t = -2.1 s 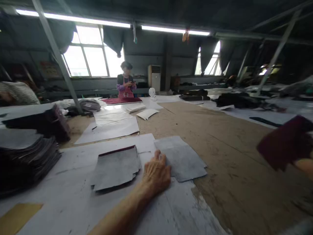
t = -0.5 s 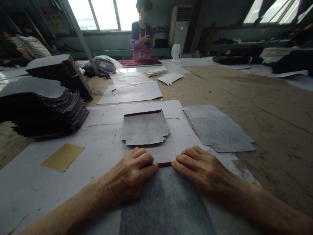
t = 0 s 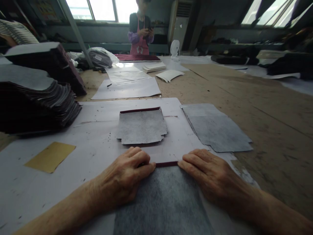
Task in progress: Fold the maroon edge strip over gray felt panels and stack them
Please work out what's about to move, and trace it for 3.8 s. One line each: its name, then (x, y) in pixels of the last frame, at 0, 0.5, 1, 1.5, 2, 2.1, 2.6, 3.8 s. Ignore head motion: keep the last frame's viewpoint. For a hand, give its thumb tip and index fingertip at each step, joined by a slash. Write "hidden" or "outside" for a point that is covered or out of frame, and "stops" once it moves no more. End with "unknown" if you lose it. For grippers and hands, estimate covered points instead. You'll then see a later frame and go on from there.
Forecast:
gray felt panel with maroon backing: (164, 204) (163, 204) (155, 205) (152, 205) (149, 201) (148, 201) (151, 197) (146, 172)
left hand: (143, 170)/(159, 169) (142, 170)/(158, 170) (139, 170)/(154, 170) (128, 172)/(142, 170) (115, 172)/(131, 168) (115, 173)/(131, 169) (106, 202)/(122, 189) (106, 154)/(112, 159)
right hand: (190, 169)/(179, 167) (194, 166)/(181, 158) (168, 175)/(157, 176) (166, 176)/(148, 169) (149, 175)/(137, 174) (152, 174)/(135, 170) (156, 177)/(126, 169) (179, 151)/(183, 159)

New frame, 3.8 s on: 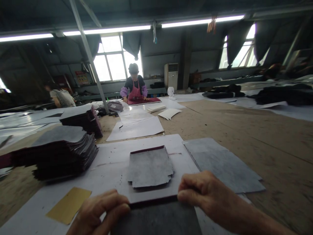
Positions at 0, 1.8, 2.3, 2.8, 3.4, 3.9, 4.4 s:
gray felt panel with maroon backing: (156, 221) (149, 167) stops
gray felt panel with maroon backing: (224, 168) (229, 171) (217, 169) (263, 219) (265, 214) outside outside
stack of flat gray felt panels: (221, 165) (226, 168) (215, 166) (260, 213) (260, 208) stops
right hand: (182, 194)/(187, 202) (176, 139)/(178, 138) (225, 150)/(234, 162) (289, 212)/(285, 193) (259, 218)/(269, 230) unknown

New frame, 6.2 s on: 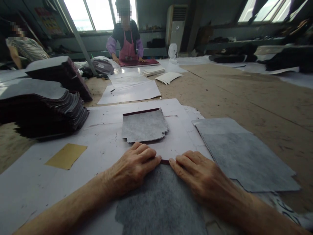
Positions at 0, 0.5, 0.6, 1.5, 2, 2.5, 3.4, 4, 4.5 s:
gray felt panel with maroon backing: (160, 201) (159, 198) (159, 197) (157, 197) (152, 195) (148, 190) (144, 183) (144, 183) (144, 186)
left hand: (154, 163)/(163, 159) (152, 164)/(165, 159) (151, 163)/(164, 159) (155, 166)/(164, 162) (139, 157)/(153, 157) (137, 160)/(150, 156) (127, 183)/(139, 167) (127, 186)/(138, 168) (127, 188)/(138, 169)
right hand: (180, 170)/(170, 164) (190, 173)/(177, 166) (195, 173)/(182, 165) (197, 158)/(181, 153) (175, 167)/(163, 166) (167, 166)/(157, 166) (155, 162)/(137, 154) (157, 160)/(136, 150) (155, 162)/(132, 154)

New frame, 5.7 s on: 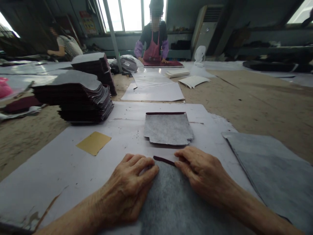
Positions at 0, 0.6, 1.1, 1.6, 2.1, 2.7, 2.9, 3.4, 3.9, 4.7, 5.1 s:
gray felt panel with maroon backing: (179, 201) (175, 203) (177, 196) (176, 197) (173, 197) (170, 198) (169, 196) (169, 199) (179, 212) (194, 207) (201, 211)
left hand: (150, 181)/(161, 174) (150, 187)/(157, 182) (148, 191)/(155, 181) (148, 190)/(156, 179) (148, 189)/(155, 180) (148, 189)/(156, 177) (148, 191)/(155, 178) (148, 190)/(156, 177) (148, 175)/(159, 158) (167, 166)/(160, 170) (166, 165)/(171, 154)
right hand: (179, 160)/(173, 159) (162, 163)/(161, 169) (165, 151)/(162, 159) (159, 152)/(160, 159) (167, 156)/(161, 163) (173, 167)/(158, 158) (171, 170)/(155, 158) (170, 169)/(152, 155) (193, 182)/(192, 178) (223, 184)/(219, 178) (222, 178)/(218, 178)

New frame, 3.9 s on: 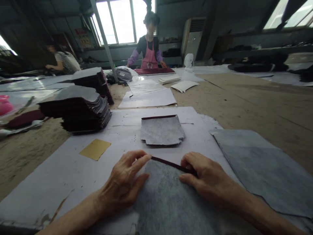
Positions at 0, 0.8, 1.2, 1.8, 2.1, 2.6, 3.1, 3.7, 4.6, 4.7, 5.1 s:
gray felt panel with maroon backing: (174, 201) (185, 194) (190, 196) (196, 199) (196, 200) (198, 201) (193, 200) (199, 205) (197, 200) (198, 200) (200, 198)
left hand: (145, 172)/(154, 156) (161, 162)/(156, 167) (160, 161)/(163, 152) (196, 165)/(204, 166) (196, 168)/(204, 166) (191, 159)/(193, 164) (187, 154)/(197, 159) (194, 162)/(195, 167) (192, 153)/(199, 163) (197, 159)/(199, 166) (201, 165)/(196, 171)
right hand: (186, 175)/(185, 171) (206, 171)/(205, 168) (205, 167)/(204, 168) (205, 174)/(208, 176) (204, 176)/(214, 182) (204, 179)/(207, 181) (201, 179)/(202, 179) (201, 179)/(213, 185) (203, 174)/(207, 177) (204, 172)/(206, 175) (204, 172)/(210, 177)

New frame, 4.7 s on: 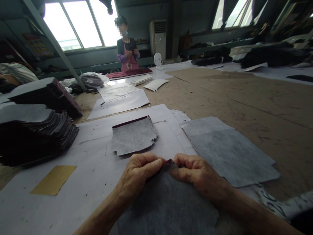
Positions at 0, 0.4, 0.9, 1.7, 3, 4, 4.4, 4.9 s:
gray felt panel with maroon backing: (167, 204) (168, 200) (172, 201) (176, 201) (169, 203) (134, 143) (135, 137) (138, 137)
left hand: (162, 159)/(168, 165) (167, 164)/(166, 170) (168, 165)/(165, 174) (171, 165)/(171, 175) (167, 170)/(165, 180) (117, 126)/(116, 131) (116, 125)/(120, 124) (138, 130)/(136, 118)
right hand: (171, 170)/(175, 172) (170, 171)/(178, 173) (173, 163)/(174, 166) (172, 160)/(177, 171) (180, 149)/(176, 161) (147, 114)/(149, 119) (145, 113)/(149, 115) (147, 114)/(149, 115)

